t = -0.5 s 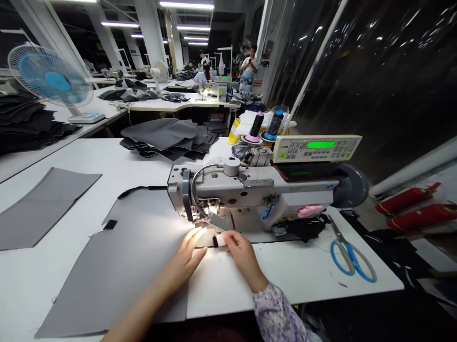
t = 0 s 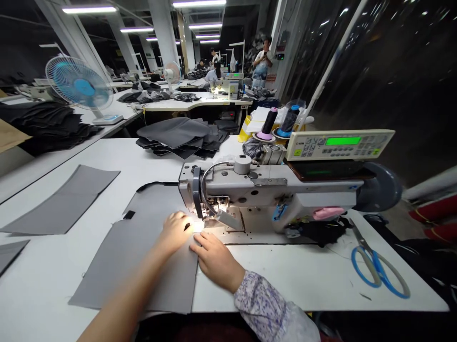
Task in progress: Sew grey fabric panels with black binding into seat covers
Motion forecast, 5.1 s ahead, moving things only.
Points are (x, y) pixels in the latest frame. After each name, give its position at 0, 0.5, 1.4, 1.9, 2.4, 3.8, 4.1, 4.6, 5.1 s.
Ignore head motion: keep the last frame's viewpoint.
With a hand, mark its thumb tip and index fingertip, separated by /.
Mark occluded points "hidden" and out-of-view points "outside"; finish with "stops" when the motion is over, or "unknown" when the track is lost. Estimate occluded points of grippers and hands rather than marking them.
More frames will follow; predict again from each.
grey and black panel with black binding: (138, 247) (139, 246) (140, 240) (144, 229) (148, 221) (147, 219) (151, 210) (158, 196) (155, 194)
left hand: (190, 223)/(191, 227) (196, 219)/(197, 216) (197, 226)/(202, 224) (200, 217)/(201, 219) unknown
right hand: (201, 255)/(190, 248) (197, 262)/(194, 252) (197, 259)/(196, 257) (199, 247)/(195, 241) (200, 252)/(193, 244) (205, 253)/(195, 253) (206, 242)/(197, 242) (213, 236)/(199, 225) (213, 254)/(201, 244)

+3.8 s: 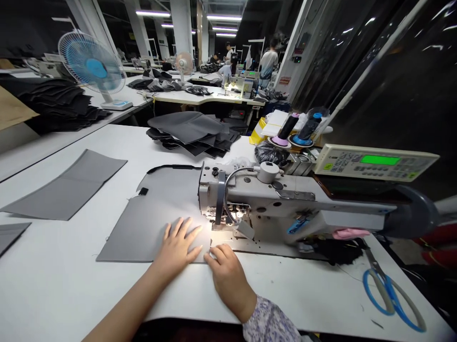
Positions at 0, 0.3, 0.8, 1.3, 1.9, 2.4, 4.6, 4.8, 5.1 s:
grey and black panel with black binding: (157, 217) (161, 207) (169, 192) (165, 190) (155, 194) (143, 219) (136, 280) (136, 280) (149, 268)
small blue thread snips: (297, 225) (297, 225) (297, 225) (297, 225) (297, 225) (296, 227) (296, 234) stops
left hand: (197, 245)/(200, 228) (197, 235)/(200, 221) (197, 218)/(198, 208) (192, 221)/(194, 209) (160, 208)/(173, 199) (143, 250)/(167, 226) outside outside (174, 242)/(175, 229)
right hand: (214, 259)/(203, 258) (215, 247)/(205, 246) (221, 240)/(208, 227) (220, 259)/(208, 247) (215, 259)/(206, 250) (283, 236)/(297, 229) unknown

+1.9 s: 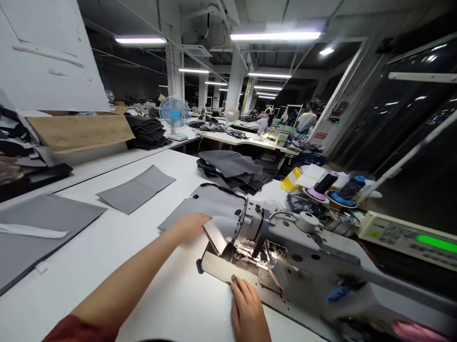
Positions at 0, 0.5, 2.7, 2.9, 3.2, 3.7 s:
grey and black panel with black binding: (204, 211) (187, 229) (173, 282) (173, 282) (177, 278) (163, 284)
left hand: (199, 224)/(210, 220) (176, 258)/(198, 243) outside (169, 341)/outside (204, 262)/(205, 250) (193, 262)/(186, 262)
right hand: (237, 298)/(230, 283) (320, 297)/(339, 297) unknown

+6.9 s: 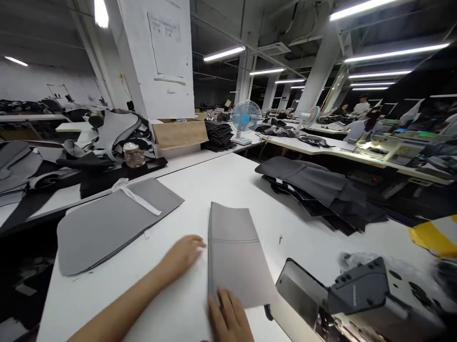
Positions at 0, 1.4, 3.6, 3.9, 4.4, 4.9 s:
large rounded grey fabric panel: (114, 223) (226, 334) outside (261, 336) (267, 328) (277, 313)
left hand: (196, 252)/(202, 248) (278, 305)/(275, 283) (317, 321)/(317, 312) outside (310, 333)/(321, 331) (319, 319)/(316, 315)
right hand: (202, 333)/(208, 299) outside outside outside outside outside

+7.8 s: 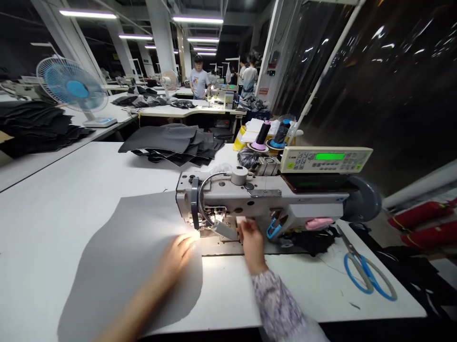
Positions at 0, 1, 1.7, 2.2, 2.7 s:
large rounded grey fabric panel: (136, 261) (129, 262) (125, 251) (134, 246) (142, 227)
left hand: (192, 245)/(198, 238) (189, 229)/(189, 231) (189, 226)/(190, 226) (182, 238)/(187, 232) (171, 238)/(176, 228)

